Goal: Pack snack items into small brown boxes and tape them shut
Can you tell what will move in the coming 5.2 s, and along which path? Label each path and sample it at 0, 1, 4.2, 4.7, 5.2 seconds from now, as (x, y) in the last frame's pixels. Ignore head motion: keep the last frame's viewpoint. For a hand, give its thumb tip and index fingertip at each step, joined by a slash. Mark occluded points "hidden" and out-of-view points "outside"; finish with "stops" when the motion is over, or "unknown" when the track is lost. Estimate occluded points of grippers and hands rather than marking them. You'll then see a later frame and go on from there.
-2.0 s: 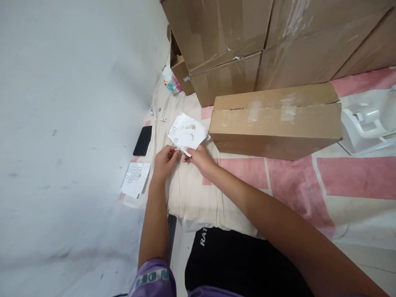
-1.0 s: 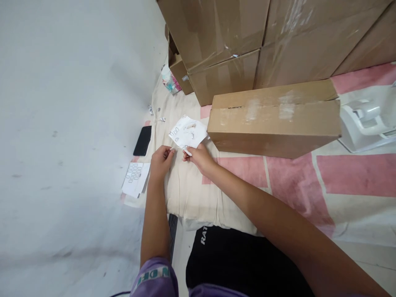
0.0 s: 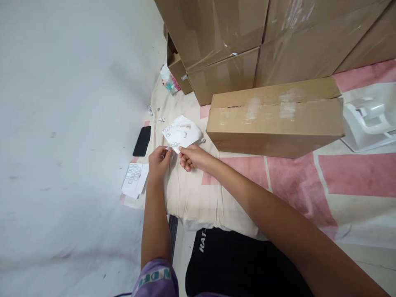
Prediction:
small taped brown box: (274, 117) (274, 117) (274, 117) (274, 117) (286, 109)
small white label sticker: (169, 148) (173, 153) hidden hidden (323, 123)

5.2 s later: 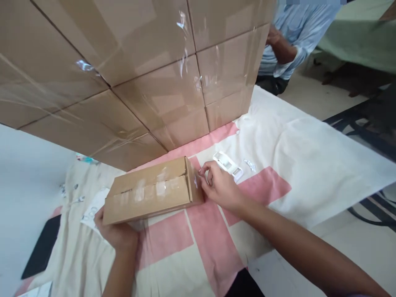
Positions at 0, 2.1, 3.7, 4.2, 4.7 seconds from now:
small taped brown box: (153, 192) (150, 200) hidden (282, 90) (274, 90)
small white label sticker: (197, 180) (191, 199) hidden hidden hidden
right hand: (205, 180)/(203, 174) (197, 201)/(195, 203) unknown

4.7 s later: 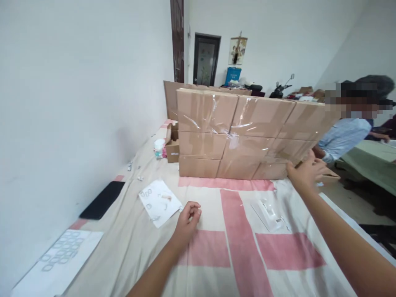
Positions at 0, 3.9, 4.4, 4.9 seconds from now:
small brown box with loose flaps: (173, 145) (233, 223) (220, 217) (228, 208)
right hand: (280, 160)/(299, 149) (254, 243)/(259, 213) (247, 229)/(249, 202) (256, 226)/(248, 203)

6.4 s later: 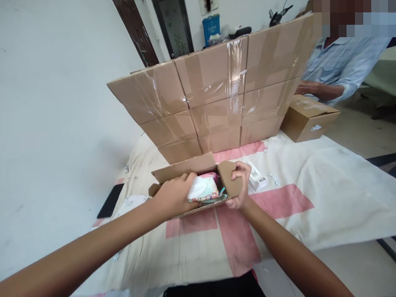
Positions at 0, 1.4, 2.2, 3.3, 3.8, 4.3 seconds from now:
left hand: (197, 200)/(194, 182) (141, 196)/(159, 182) (168, 188)/(169, 175) (274, 200)/(269, 174) (262, 184)/(249, 161) (262, 182)/(247, 161)
right hand: (226, 202)/(231, 177) (218, 184)/(224, 194) (220, 181)/(213, 168) (261, 164)/(260, 174) (256, 164)/(257, 174) (261, 179)/(265, 186)

